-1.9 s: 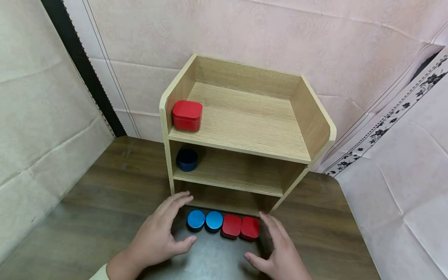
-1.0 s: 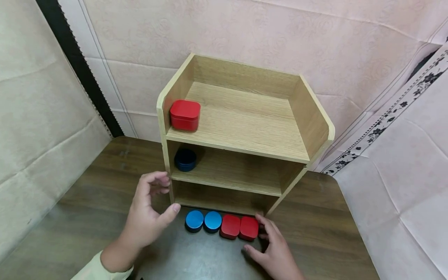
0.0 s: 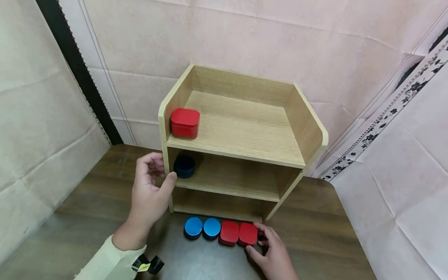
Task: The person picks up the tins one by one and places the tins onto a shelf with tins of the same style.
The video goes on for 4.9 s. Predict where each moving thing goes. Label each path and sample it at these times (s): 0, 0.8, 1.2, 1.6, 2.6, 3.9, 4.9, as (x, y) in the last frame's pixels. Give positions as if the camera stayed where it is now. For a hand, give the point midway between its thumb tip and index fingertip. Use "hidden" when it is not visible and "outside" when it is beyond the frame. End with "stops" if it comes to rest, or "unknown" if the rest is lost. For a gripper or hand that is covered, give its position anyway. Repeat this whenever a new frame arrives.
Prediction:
red square tin: (248, 235) (251, 239) (252, 237) (253, 231) (255, 205) (235, 133) (224, 132)
right hand: (247, 235) (251, 240) (252, 238) (254, 232) (257, 206) (236, 133) (225, 134)

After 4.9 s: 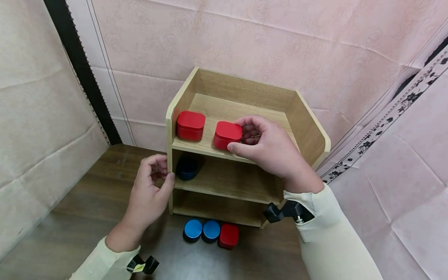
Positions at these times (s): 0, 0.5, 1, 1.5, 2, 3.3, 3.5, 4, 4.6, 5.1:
right hand: (230, 137) (230, 137) (232, 131) (244, 130) (252, 155) (247, 214) (242, 219) (235, 225) (232, 228) (231, 229)

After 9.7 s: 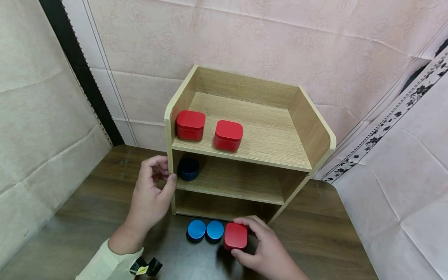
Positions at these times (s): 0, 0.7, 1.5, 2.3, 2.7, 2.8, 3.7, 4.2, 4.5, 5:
red square tin: (235, 236) (245, 228) (258, 208) (275, 166) (273, 147) (271, 145) (263, 142) stops
right hand: (230, 236) (238, 228) (252, 208) (269, 164) (267, 145) (265, 143) (259, 140) (258, 140) (256, 138) (261, 133)

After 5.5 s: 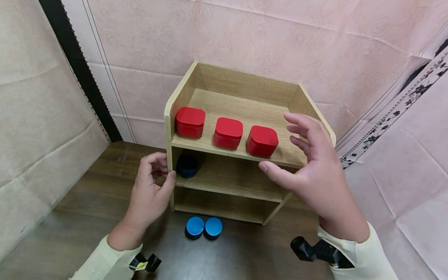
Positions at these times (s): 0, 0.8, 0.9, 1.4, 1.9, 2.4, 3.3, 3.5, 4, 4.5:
right hand: (270, 140) (261, 186) (258, 190) (241, 206) (229, 212) (225, 217) (220, 216) (219, 216) (217, 219) (214, 222)

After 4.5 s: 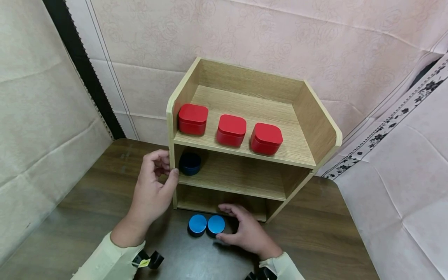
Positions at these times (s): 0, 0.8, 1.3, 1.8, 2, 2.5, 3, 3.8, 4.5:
blue round tin: (216, 226) (216, 226) (216, 226) (218, 226) (219, 225) (222, 223) (220, 223) (226, 208) (228, 184)
right hand: (216, 220) (213, 224) (213, 226) (214, 226) (216, 225) (217, 223) (216, 222) (223, 208) (225, 183)

